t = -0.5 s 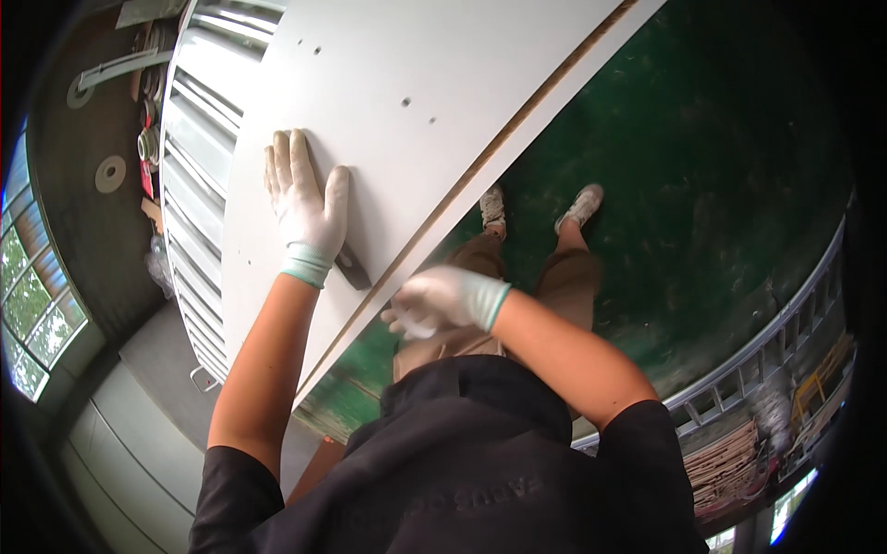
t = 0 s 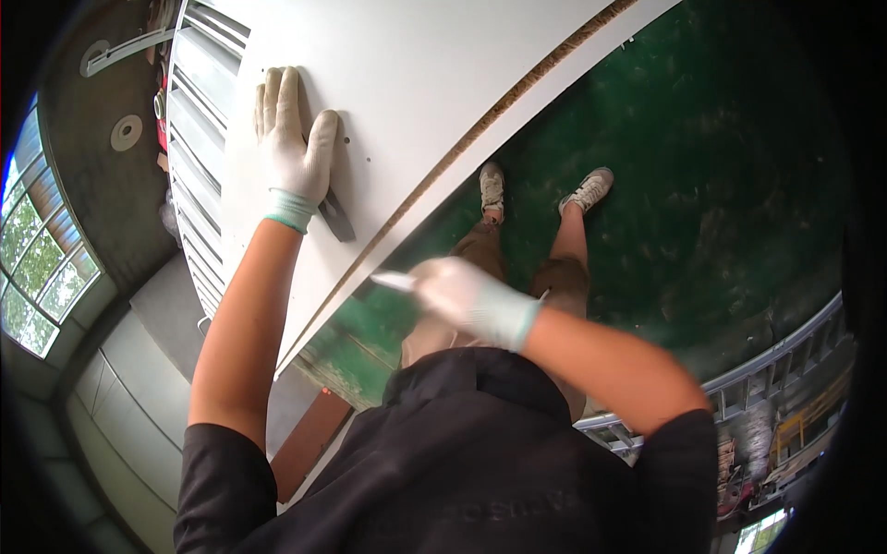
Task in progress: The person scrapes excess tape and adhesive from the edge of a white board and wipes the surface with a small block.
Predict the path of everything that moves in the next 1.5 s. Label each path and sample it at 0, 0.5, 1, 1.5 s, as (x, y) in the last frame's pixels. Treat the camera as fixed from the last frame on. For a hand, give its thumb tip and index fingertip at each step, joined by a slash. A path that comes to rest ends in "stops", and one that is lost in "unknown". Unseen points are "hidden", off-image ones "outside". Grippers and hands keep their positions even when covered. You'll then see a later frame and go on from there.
small white wiping wad: (394, 281) (738, 292) (739, 145) hidden
left hand: (332, 114)/(291, 71) (332, 112)/(289, 70) (332, 103)/(291, 64) (401, 203)/(376, 133)
right hand: (416, 287)/(410, 295) (747, 261)/(750, 255) (834, 253)/(836, 232) (383, 259)/(406, 212)

